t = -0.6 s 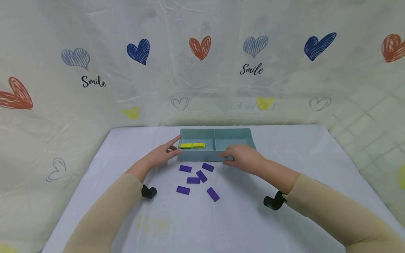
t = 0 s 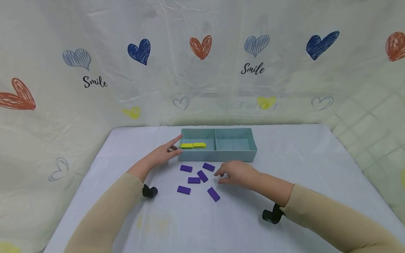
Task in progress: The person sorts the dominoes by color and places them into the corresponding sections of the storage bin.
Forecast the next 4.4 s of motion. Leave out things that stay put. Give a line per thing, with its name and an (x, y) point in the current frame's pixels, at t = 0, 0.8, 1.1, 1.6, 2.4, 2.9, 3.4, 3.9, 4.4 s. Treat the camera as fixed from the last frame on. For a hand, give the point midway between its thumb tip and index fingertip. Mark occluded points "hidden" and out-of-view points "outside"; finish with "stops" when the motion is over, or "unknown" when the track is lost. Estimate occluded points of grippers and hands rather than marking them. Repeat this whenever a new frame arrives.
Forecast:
purple domino: (214, 194) (212, 193) (214, 191) (215, 191) (227, 159) (231, 141) (227, 141) (223, 144) (221, 145)
right hand: (223, 182) (216, 197) (218, 195) (220, 194) (233, 161) (237, 144) (232, 142) (228, 145) (226, 145)

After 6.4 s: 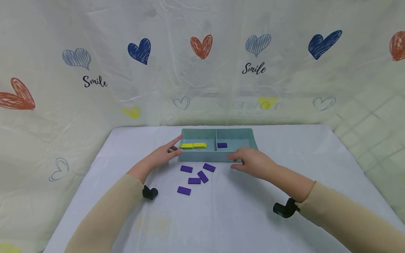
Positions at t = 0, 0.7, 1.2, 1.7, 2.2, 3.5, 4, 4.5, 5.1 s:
purple domino: (209, 167) (209, 167) (209, 167) (210, 167) (215, 164) (233, 145) stops
right hand: (235, 166) (219, 171) (215, 172) (215, 171) (222, 168) (241, 146) (241, 145) (241, 145) (242, 141)

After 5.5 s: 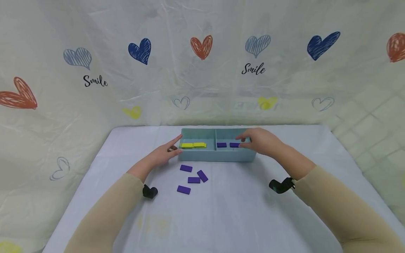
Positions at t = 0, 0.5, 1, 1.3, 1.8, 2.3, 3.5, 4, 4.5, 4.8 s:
purple domino: (202, 176) (202, 176) (202, 176) (202, 176) (202, 175) (208, 174) (222, 157) (230, 142) (226, 143) (223, 143)
right hand: (244, 145) (235, 161) (219, 174) (212, 176) (205, 179) (210, 177) (228, 159) (235, 144) (230, 143) (229, 143)

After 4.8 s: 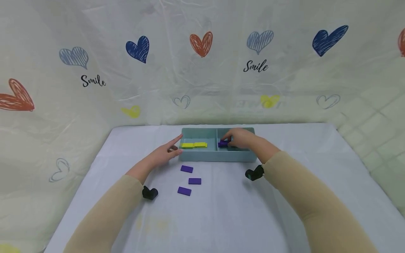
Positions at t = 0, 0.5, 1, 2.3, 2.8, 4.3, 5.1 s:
right hand: (230, 143) (228, 144) (228, 144) (236, 152) (233, 160) (192, 187) (186, 196)

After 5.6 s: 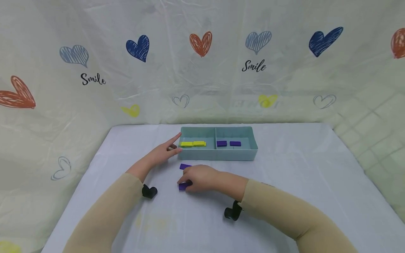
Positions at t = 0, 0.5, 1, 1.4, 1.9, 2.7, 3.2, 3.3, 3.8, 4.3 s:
purple domino: (185, 186) (194, 173) (214, 154) (231, 143) stops
right hand: (187, 190) (196, 177) (217, 157) (235, 145) (236, 143) (236, 143) (235, 143) (235, 143) (235, 140) (237, 143)

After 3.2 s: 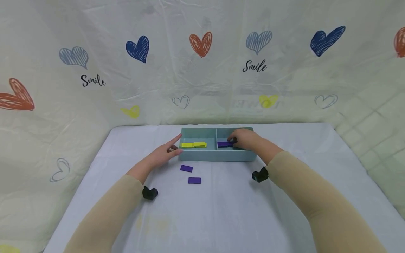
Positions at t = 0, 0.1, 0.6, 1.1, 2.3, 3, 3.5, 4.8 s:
right hand: (236, 144) (236, 144) (236, 141) (238, 144) (224, 161) (201, 175) (198, 182) (199, 177)

